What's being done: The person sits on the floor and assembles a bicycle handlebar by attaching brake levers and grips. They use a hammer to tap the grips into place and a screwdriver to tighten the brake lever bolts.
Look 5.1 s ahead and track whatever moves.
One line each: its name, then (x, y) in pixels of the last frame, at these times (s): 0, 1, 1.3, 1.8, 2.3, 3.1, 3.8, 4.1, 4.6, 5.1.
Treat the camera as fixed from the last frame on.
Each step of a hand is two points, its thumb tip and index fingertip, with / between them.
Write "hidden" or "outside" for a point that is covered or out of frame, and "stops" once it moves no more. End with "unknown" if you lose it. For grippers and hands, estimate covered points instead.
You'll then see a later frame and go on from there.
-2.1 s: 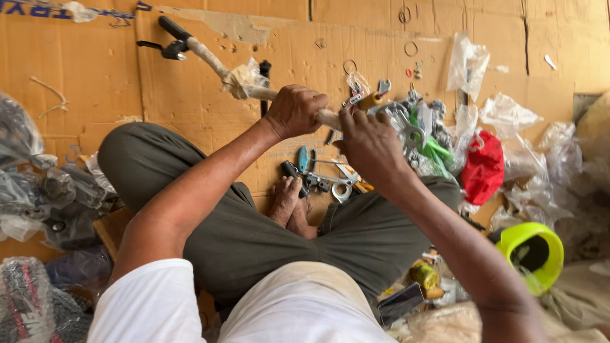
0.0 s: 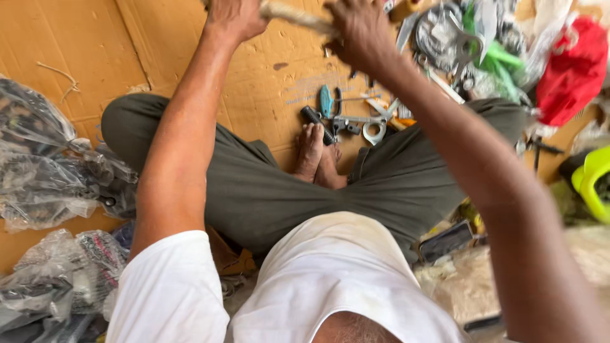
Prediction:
wrapped bicycle handlebar with stem: (272, 10) (179, 1) stops
black brake lever: hidden (301, 71) (289, 76) (278, 52) (290, 35) (304, 43) (307, 45) (307, 46) (295, 31) (265, 28)
left hand: (261, 16)/(257, 9) (316, 83)/(323, 85) (292, 88)/(299, 88) (287, 76)/(298, 76) (298, 69)/(309, 63) (310, 74)/(324, 72) (313, 78)/(323, 71) (312, 75)/(318, 62) (295, 65)/(289, 42) (286, 59)/(276, 44)
right hand: (327, 39)/(328, 10) (315, 88)/(318, 72) (349, 36)/(348, 32) (347, 13)/(350, 14) (316, 65)/(318, 55) (320, 67)/(322, 58) (325, 70)/(326, 67) (323, 68)/(324, 64) (298, 60)/(299, 45) (327, 63)/(309, 48)

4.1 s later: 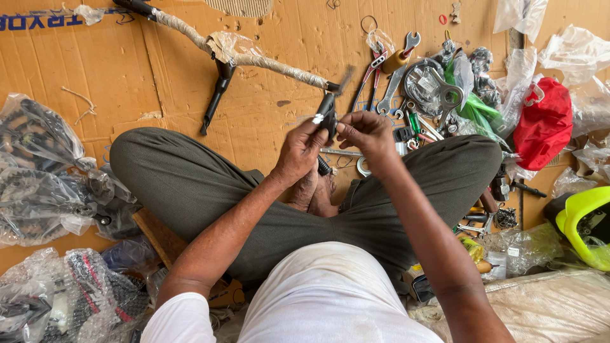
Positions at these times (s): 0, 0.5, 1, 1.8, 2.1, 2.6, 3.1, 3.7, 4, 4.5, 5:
black brake lever: (327, 108) (319, 95) (292, 87) (294, 85) (298, 87) (308, 85) (290, 75) (294, 82) (298, 85) (305, 87) (310, 88)
teal T-handle hex key: (316, 141) (316, 141) (316, 141) (316, 141) (316, 141) (316, 141) (316, 141) (320, 73) (306, 81) (363, 76) (357, 79)
left hand: (328, 133)/(334, 122) (315, 123)/(312, 103) (307, 115)/(299, 102) (309, 111)/(298, 102) (310, 110)/(300, 103) (312, 115)/(308, 100) (301, 109)/(300, 96) (304, 112)/(306, 105) (311, 117)/(314, 108) (313, 116)/(315, 108) (317, 118)/(318, 112)
right hand: (339, 128)/(340, 125) (317, 118)/(320, 106) (338, 119)/(324, 104) (319, 116)/(317, 107) (308, 112)/(306, 105) (316, 103)/(318, 103) (341, 131)/(336, 130) (322, 90)/(321, 90) (309, 99)/(317, 99) (345, 90)/(345, 78) (332, 91)/(333, 88)

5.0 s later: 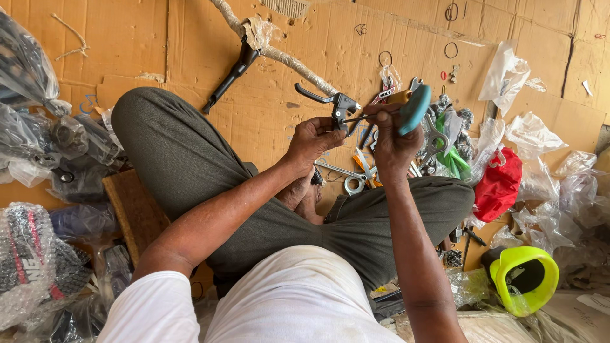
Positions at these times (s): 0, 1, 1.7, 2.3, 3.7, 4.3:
wrapped bicycle handlebar with stem: (254, 36) (254, 36) (254, 36) (245, 44) (245, 74) (232, 71)
black brake lever: (341, 104) (336, 103) (352, 134) (438, 198) (355, 158) (334, 156)
teal T-handle hex key: (413, 111) (395, 108) (355, 132) (332, 146) stops
left hand: (342, 133)/(340, 127) (341, 131)/(340, 126) (356, 152)/(344, 135) (338, 104)/(326, 103) (325, 137)/(320, 132) (277, 104)/(274, 98)
right hand: (379, 114)/(377, 111) (361, 118)/(371, 98) (349, 164)/(371, 129) (427, 184)/(419, 169) (333, 150)/(338, 134) (332, 136)/(324, 105)

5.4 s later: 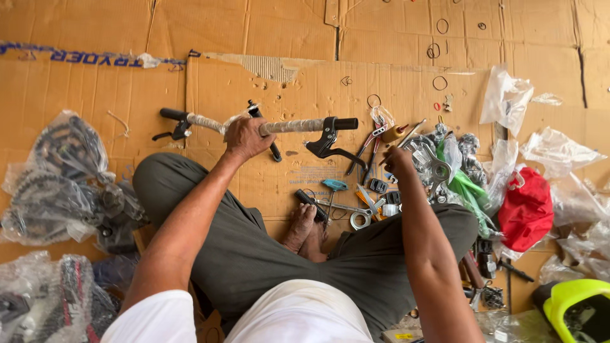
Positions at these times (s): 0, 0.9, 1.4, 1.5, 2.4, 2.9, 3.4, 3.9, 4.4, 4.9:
black brake lever: (325, 143) (327, 137) (317, 140) (312, 135) (312, 125) (312, 125) (307, 126) (307, 129) stops
long flat steel wrench: (405, 139) (431, 100) (331, 127) (331, 123) (371, 99) (461, 121) (323, 118) (327, 121) (337, 130) (470, 149)
left hand: (275, 133)/(265, 134) (297, 142)/(272, 130) (295, 143)/(272, 124) (293, 147)/(274, 116) (308, 147)/(300, 108) (307, 144)/(299, 107) (307, 146)/(299, 105) (309, 151)/(296, 103) (305, 143)/(297, 101) (308, 148)/(293, 102)
right hand: (387, 145)/(390, 150) (401, 139)/(387, 137) (344, 148)/(343, 151) (341, 150)/(344, 151) (372, 132)/(368, 136) (403, 135)/(392, 136) (372, 138)/(366, 138) (344, 140)/(347, 141) (354, 139)/(348, 148) (419, 140)/(403, 137)

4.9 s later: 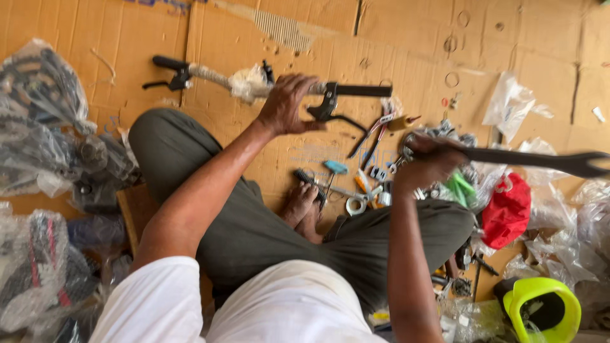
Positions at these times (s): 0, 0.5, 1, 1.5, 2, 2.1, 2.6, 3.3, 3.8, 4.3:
wrapped bicycle handlebar with stem: (248, 86) (253, 92) (266, 86) (293, 89) (303, 95) (303, 95) (303, 95) (302, 94) (301, 96) (295, 94)
black brake lever: (324, 109) (324, 112) (333, 112) (371, 121) (377, 128) (377, 129) (376, 129) (377, 129) (375, 128) (370, 123)
long flat steel wrench: (510, 158) (372, 132) (365, 159) stops
oil bottle with red nozzle: (400, 124) (400, 124) (426, 127) (504, 124) (505, 144) (506, 144) (499, 142) (489, 140) (433, 132) (423, 129)
left hand: (328, 130)/(318, 76) (325, 129)/(318, 80) (339, 137)/(342, 80) (380, 143)/(373, 99) (385, 149)/(378, 107) (385, 150)/(379, 108) (384, 150)/(378, 108) (387, 150)/(378, 110) (383, 151)/(378, 105) (382, 146)/(376, 96)
right hand: (449, 138)/(431, 132) (369, 149)/(365, 152) (398, 124)/(415, 121) (458, 121)/(480, 118) (440, 123)/(466, 125) (440, 123)/(466, 125) (441, 123)/(464, 126) (469, 125)/(476, 130) (413, 136)/(427, 130) (337, 176)/(343, 171)

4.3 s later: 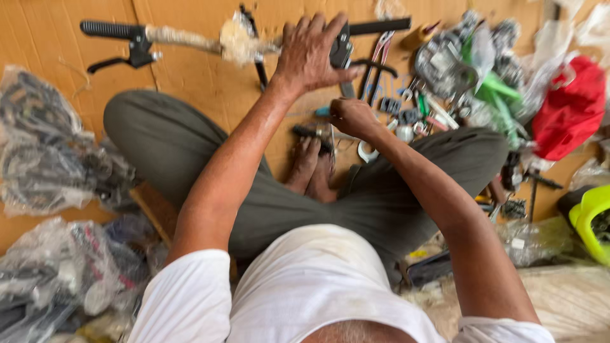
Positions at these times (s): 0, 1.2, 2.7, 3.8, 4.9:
wrapped bicycle handlebar with stem: (238, 42) (249, 39) (217, 52) (209, 72) (204, 68)
black brake lever: (341, 53) (354, 61) (311, 70) (297, 99) (291, 104)
black rubber handlebar grip: (312, 136) (431, 52) (415, 41) (394, 85) (361, 84)
left hand: (361, 79)/(341, 13) (370, 88)/(353, 24) (326, 100)/(313, 29) (312, 68)/(295, 78) (310, 73)/(277, 84)
right hand: (329, 120)/(335, 113) (437, 67)/(443, 51) (443, 15)/(432, 39) (408, 103)/(417, 70) (403, 90)/(380, 67)

